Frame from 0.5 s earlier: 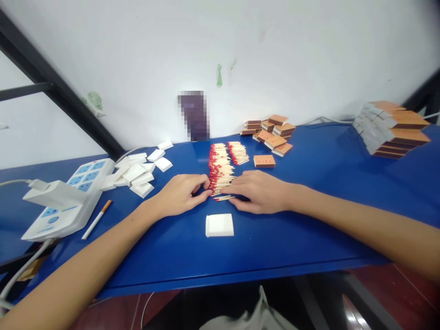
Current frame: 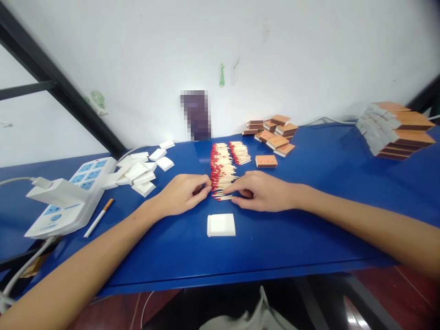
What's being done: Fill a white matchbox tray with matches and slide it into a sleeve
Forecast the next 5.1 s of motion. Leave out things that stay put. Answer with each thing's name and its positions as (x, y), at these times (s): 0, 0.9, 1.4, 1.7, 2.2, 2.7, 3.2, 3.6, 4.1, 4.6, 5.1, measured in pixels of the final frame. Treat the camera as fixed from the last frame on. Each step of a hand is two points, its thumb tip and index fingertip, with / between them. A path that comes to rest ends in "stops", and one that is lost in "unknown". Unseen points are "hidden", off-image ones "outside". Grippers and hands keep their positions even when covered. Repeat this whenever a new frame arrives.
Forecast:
left hand: (210, 189)/(208, 194) (210, 194)/(219, 196) (212, 196)/(219, 197) (211, 197)/(218, 197) (210, 199)/(218, 198) (209, 199)/(217, 198) (209, 200)/(217, 199) (210, 200)/(218, 199) (208, 197)/(217, 198) (210, 191)/(218, 189) (211, 192)/(218, 195)
right hand: (235, 201)/(224, 200) (235, 200)/(225, 200) (235, 199)/(225, 199) (235, 199)/(229, 202) (234, 199)/(227, 200) (240, 195)/(226, 195) (237, 198)/(229, 199) (238, 196)/(230, 200) (238, 193)/(227, 193) stops

